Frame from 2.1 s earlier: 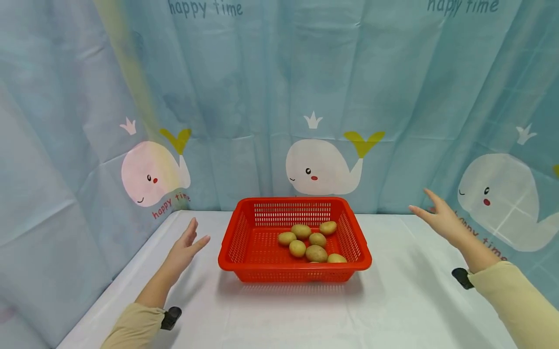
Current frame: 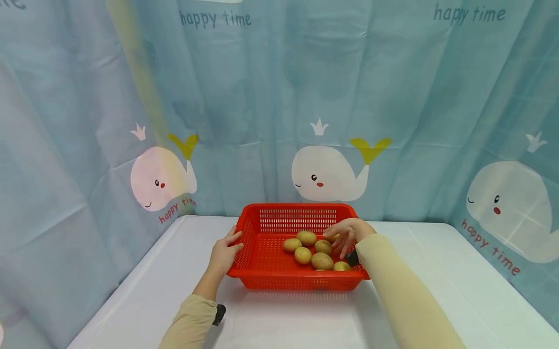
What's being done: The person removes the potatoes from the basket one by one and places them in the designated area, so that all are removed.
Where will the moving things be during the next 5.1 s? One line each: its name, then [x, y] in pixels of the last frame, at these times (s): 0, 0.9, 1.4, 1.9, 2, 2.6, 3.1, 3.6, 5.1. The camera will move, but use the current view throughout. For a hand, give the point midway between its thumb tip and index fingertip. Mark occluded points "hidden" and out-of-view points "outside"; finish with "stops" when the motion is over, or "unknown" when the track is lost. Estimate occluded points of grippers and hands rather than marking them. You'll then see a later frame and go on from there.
small round potato: [323, 247] [323, 246] [323, 246] [322, 242] [322, 240] [326, 228] [329, 225] [328, 221] [371, 211]
right hand: [320, 238] [317, 244] [316, 245] [316, 238] [316, 235] [321, 225] [323, 221] [325, 218] [367, 207]

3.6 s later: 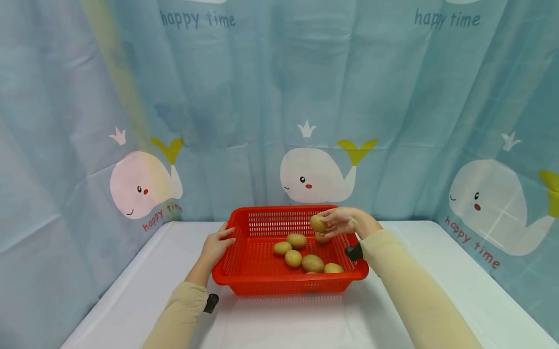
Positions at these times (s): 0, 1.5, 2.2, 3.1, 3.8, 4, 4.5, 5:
small round potato: [318, 223] [359, 211] [368, 221] [372, 240] [372, 242] [371, 242] [368, 243] [369, 246]
right hand: [314, 219] [356, 207] [366, 220] [369, 237] [367, 241] stops

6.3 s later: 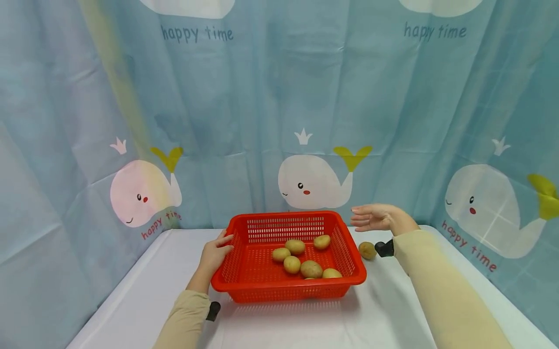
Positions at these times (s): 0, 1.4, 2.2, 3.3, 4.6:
oblong yellow potato: [294, 247] [294, 247] [295, 246] [303, 233] [328, 222]
right hand: [348, 211] [295, 239] [290, 245] [297, 233] [324, 221]

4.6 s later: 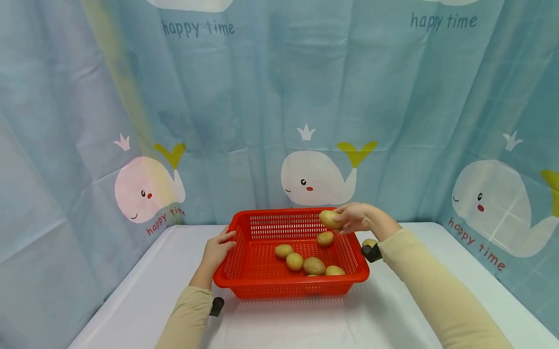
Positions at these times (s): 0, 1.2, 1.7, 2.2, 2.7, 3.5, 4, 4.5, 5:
oblong yellow potato: [331, 219] [353, 219] [364, 217] [374, 217] [384, 222] [395, 228] [396, 233] [398, 239] [399, 244]
right hand: [326, 218] [350, 217] [361, 215] [371, 214] [383, 221] [390, 228] unknown

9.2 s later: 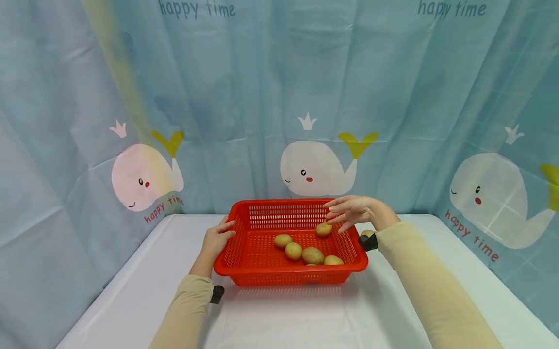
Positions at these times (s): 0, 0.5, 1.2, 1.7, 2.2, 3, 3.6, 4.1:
large brownish potato: [313, 256] [313, 256] [313, 256] [313, 255] [313, 254] [314, 240] [322, 224] [336, 214]
right hand: [324, 209] [305, 227] [303, 249] [304, 254] [304, 253] [305, 239] [313, 221] [328, 212]

